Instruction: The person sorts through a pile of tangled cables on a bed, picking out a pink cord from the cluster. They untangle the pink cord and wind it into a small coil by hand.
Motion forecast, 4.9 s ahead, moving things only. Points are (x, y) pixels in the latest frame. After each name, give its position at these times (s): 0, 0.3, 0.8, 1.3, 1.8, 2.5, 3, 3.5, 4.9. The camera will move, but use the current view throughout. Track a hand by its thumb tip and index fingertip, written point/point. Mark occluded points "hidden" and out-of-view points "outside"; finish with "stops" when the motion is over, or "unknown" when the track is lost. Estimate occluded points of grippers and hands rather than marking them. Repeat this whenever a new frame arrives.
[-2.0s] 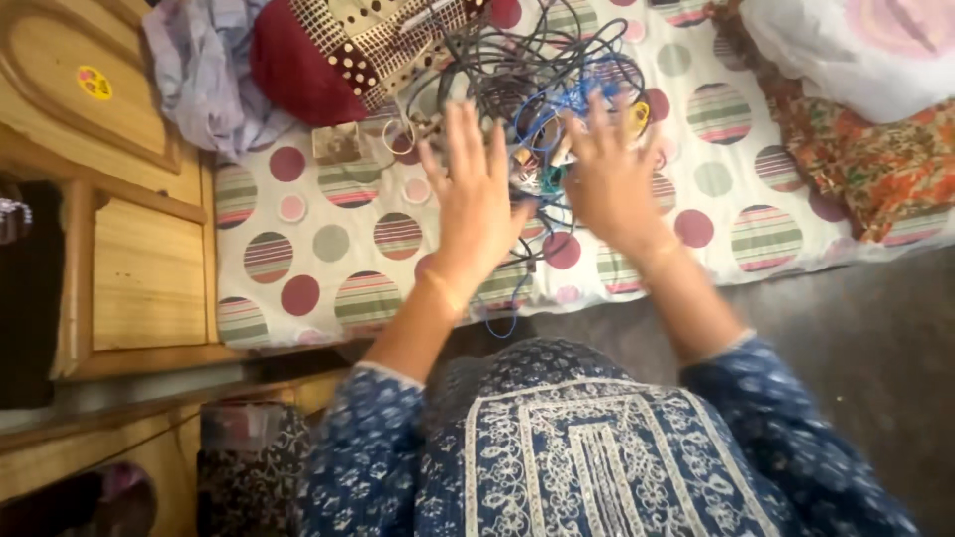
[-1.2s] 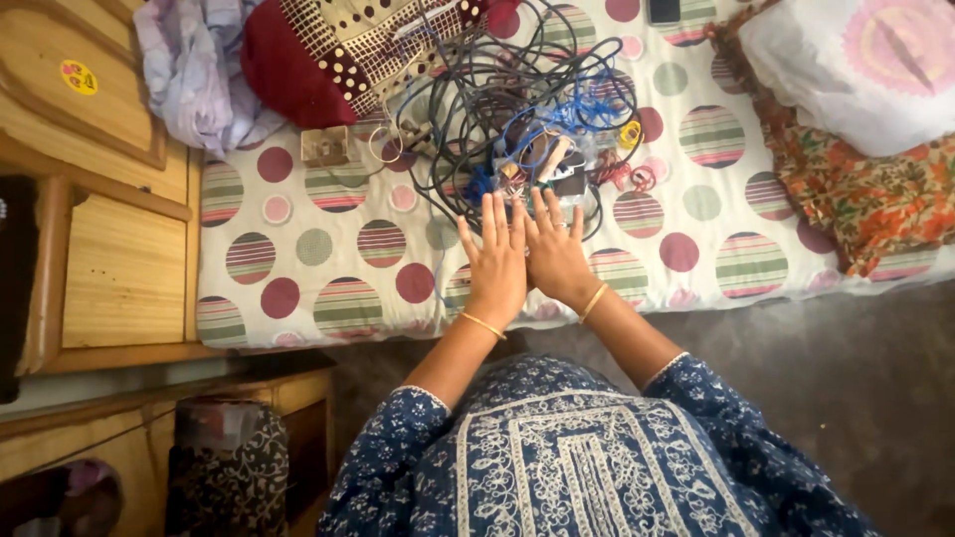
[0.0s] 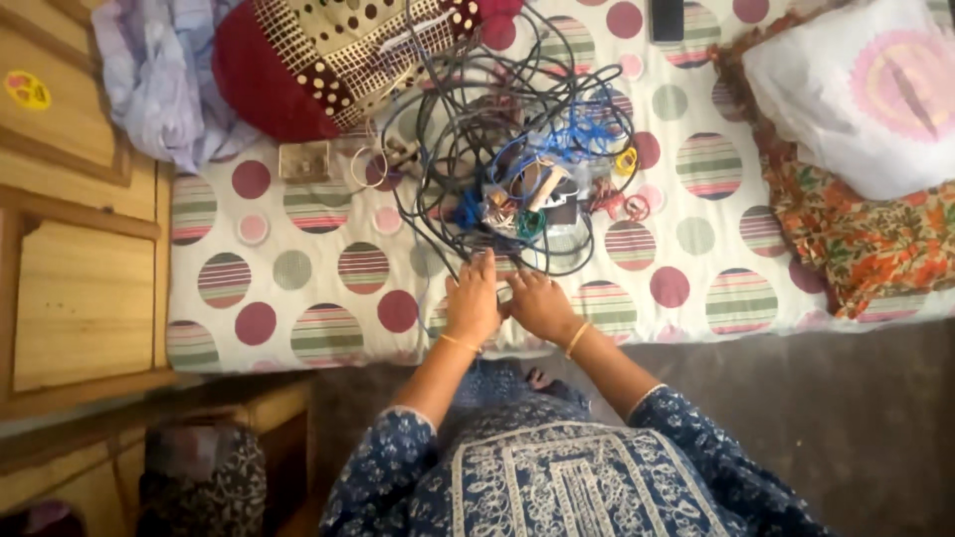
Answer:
tangled pile of cables: (504, 152) (504, 152) (509, 181) (490, 173) (465, 211) (451, 219) (456, 196) (449, 180) (420, 161)
pink cord: (603, 198) (603, 198) (603, 198) (603, 198) (603, 198) (603, 198) (603, 198) (579, 208) (473, 150)
small dark red wire coil: (636, 207) (636, 207) (636, 207) (636, 207) (636, 207) (636, 207) (625, 213) (618, 217) (597, 174)
small yellow wire coil: (625, 161) (625, 161) (625, 161) (625, 161) (625, 161) (625, 161) (612, 178) (601, 192) (542, 168)
left hand: (503, 305)/(486, 245) (486, 259)/(491, 227) (482, 270)/(476, 262) (475, 161)/(466, 167) (411, 319)/(414, 308) (501, 314)/(502, 298) (544, 274)/(537, 268) (536, 259)/(536, 241) (503, 192)/(482, 168)
right hand: (506, 306)/(510, 272) (521, 312)/(529, 285) (523, 313)/(543, 269) (556, 186)/(556, 183) (516, 295)/(522, 276) (563, 274)/(550, 260) (602, 212)/(622, 185) (571, 233)/(578, 208) (623, 163)/(604, 171)

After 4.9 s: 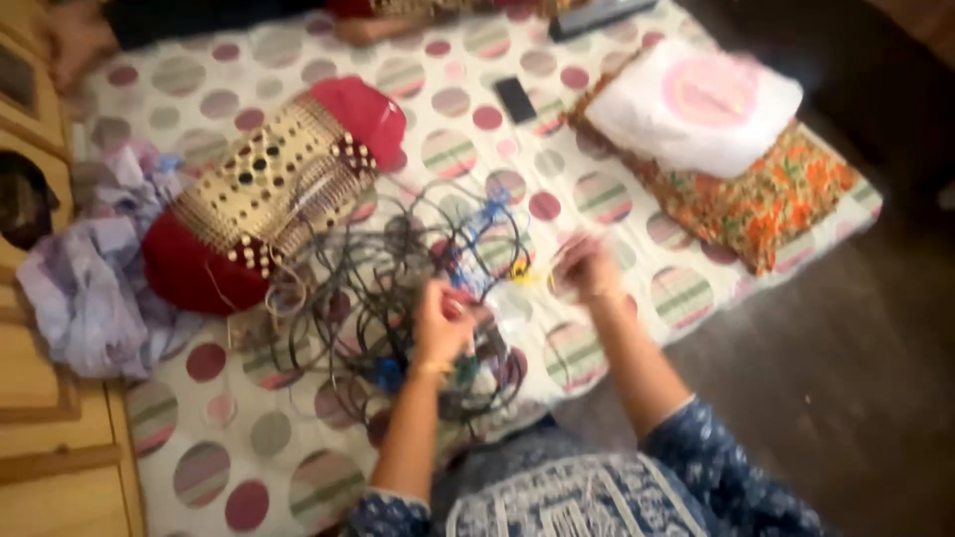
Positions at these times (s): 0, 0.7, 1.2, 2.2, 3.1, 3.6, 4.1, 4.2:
pink cord: (454, 306) (448, 329) (458, 330) (454, 331) (491, 356) (503, 328) stops
small dark red wire coil: (569, 261) (560, 294) (573, 304) stops
left hand: (486, 311)/(457, 295) (439, 287)/(445, 283) (436, 287)/(460, 270) (443, 292)/(442, 285) (477, 309)/(459, 304) (484, 310)/(471, 289) (465, 300)/(457, 298) (467, 305)/(459, 298)
right hand: (584, 238)/(569, 251) (560, 280)/(570, 271) (481, 316)/(478, 296) (499, 294)/(503, 282) (524, 275)/(491, 286) (502, 303)/(524, 255) (502, 301)/(515, 288) (501, 304)/(515, 279)

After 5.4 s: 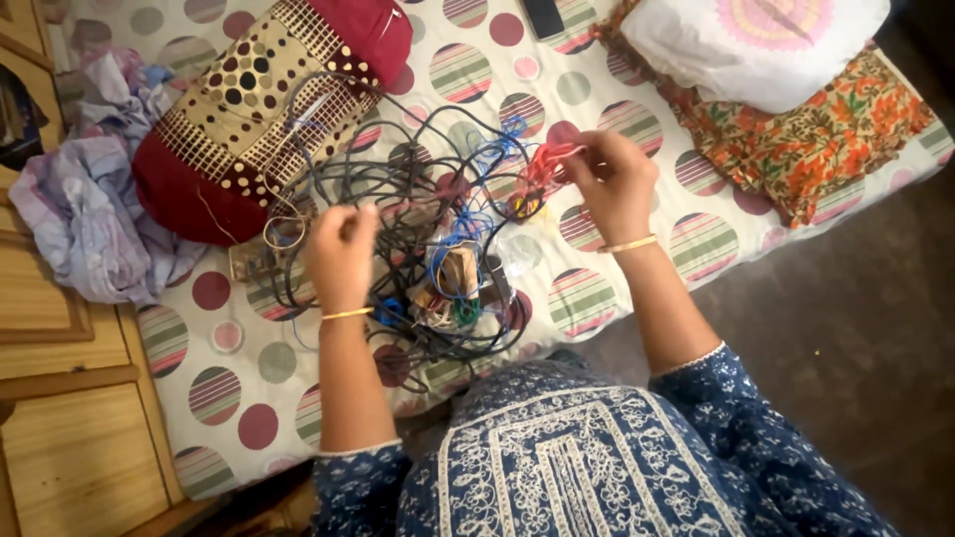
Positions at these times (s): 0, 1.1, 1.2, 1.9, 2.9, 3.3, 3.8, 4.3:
pink cord: (543, 169) (468, 181) (470, 191) (474, 214) (486, 222) (476, 223) (468, 209) (484, 191)
left hand: (363, 201)/(362, 218) (439, 196)/(399, 183) (442, 199)/(404, 181) (463, 209)/(446, 201) (453, 208)/(460, 201) (447, 210)/(451, 198) (443, 208)/(449, 207) (448, 201)/(453, 193)
right hand: (571, 162)/(576, 143) (566, 154)/(565, 156) (564, 169)/(560, 163) (485, 239)/(485, 224) (726, 130)/(636, 193) (478, 237)/(488, 204) (488, 225)/(486, 206) (523, 194)/(529, 187)

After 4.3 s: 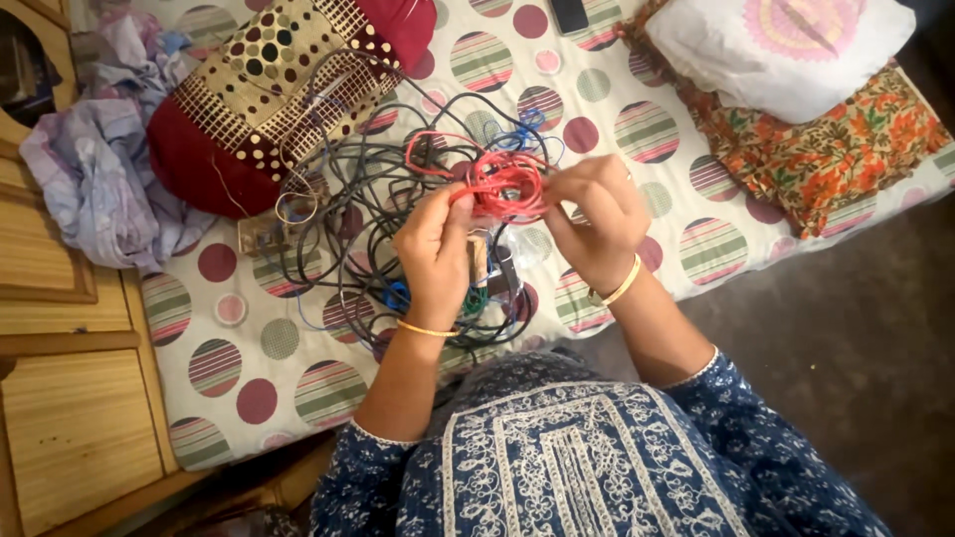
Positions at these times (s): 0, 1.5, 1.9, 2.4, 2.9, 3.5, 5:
pink cord: (504, 186) (502, 236) (476, 205) (506, 240) (537, 229) (533, 275) (541, 227)
left hand: (466, 195)/(471, 187) (483, 216)/(480, 186) (429, 193)/(425, 181) (489, 234)/(487, 190) (456, 221)/(448, 222) (500, 240)/(504, 246) (489, 198)/(498, 199)
right hand: (544, 193)/(553, 186) (531, 232)/(520, 214) (547, 234)/(564, 222) (526, 219)/(522, 209) (595, 168)/(591, 169) (542, 202)/(539, 195) (602, 182)/(597, 165)

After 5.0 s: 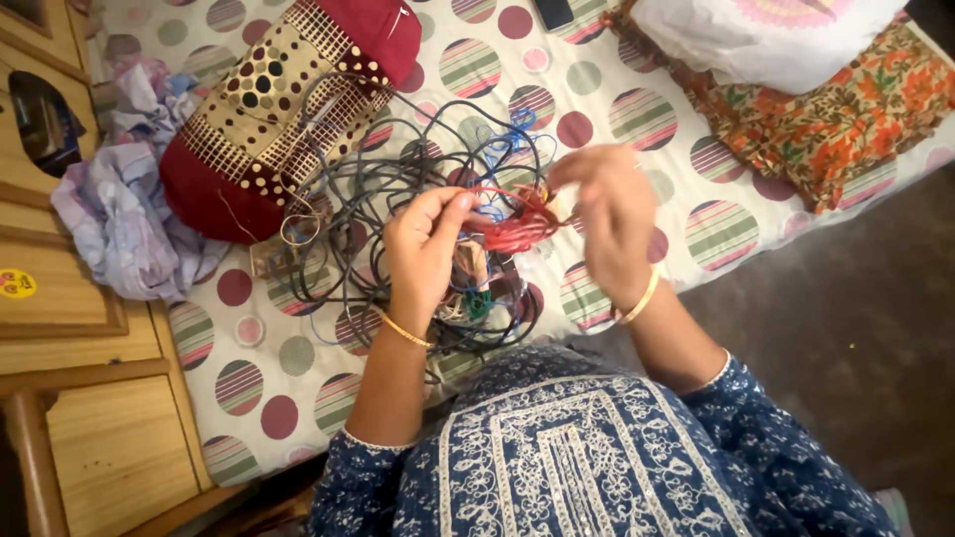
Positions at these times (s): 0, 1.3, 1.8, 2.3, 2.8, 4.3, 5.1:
pink cord: (516, 224) (462, 201) (472, 196) (477, 200) (474, 228) (455, 209) (438, 200)
left hand: (466, 200)/(476, 200) (353, 185)/(363, 184) (388, 183)/(399, 181) (411, 188)/(420, 187) (464, 216)/(444, 194) (424, 214)/(415, 198) (412, 201)/(409, 194)
right hand: (568, 174)/(561, 158) (621, 139)/(576, 179) (522, 212)/(494, 158) (511, 201)/(496, 193) (509, 200)/(496, 185) (626, 112)/(628, 166) (553, 161)/(537, 155)

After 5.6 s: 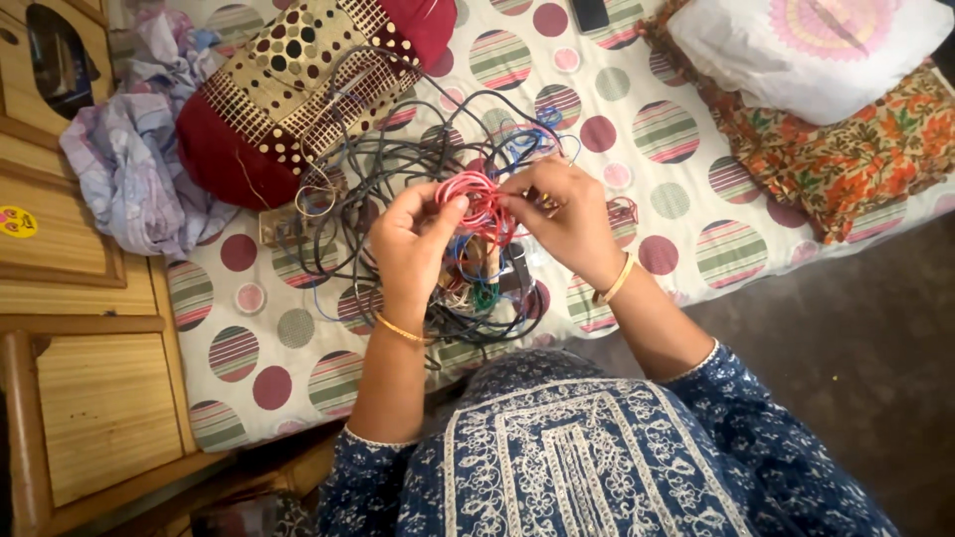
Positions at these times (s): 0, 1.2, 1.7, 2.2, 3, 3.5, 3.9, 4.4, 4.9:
pink cord: (477, 206) (343, 193) (429, 185) (426, 173) (451, 181) (462, 205) (453, 202) (325, 197) (247, 205)
left hand: (458, 200)/(454, 188) (323, 189)/(318, 187) (397, 178)/(397, 175) (390, 165)/(396, 161) (437, 174)/(441, 179) (455, 187)/(450, 188) (445, 182)/(434, 184) (287, 183)/(287, 189) (221, 206)/(227, 212)
right hand: (505, 203)/(503, 186) (877, 115)/(875, 105) (630, 197)/(594, 197) outside/(791, 527) (482, 255)/(449, 235) (497, 281)/(483, 255) (482, 280)/(493, 256) (676, 162)/(701, 190) (897, 140)/(888, 146)

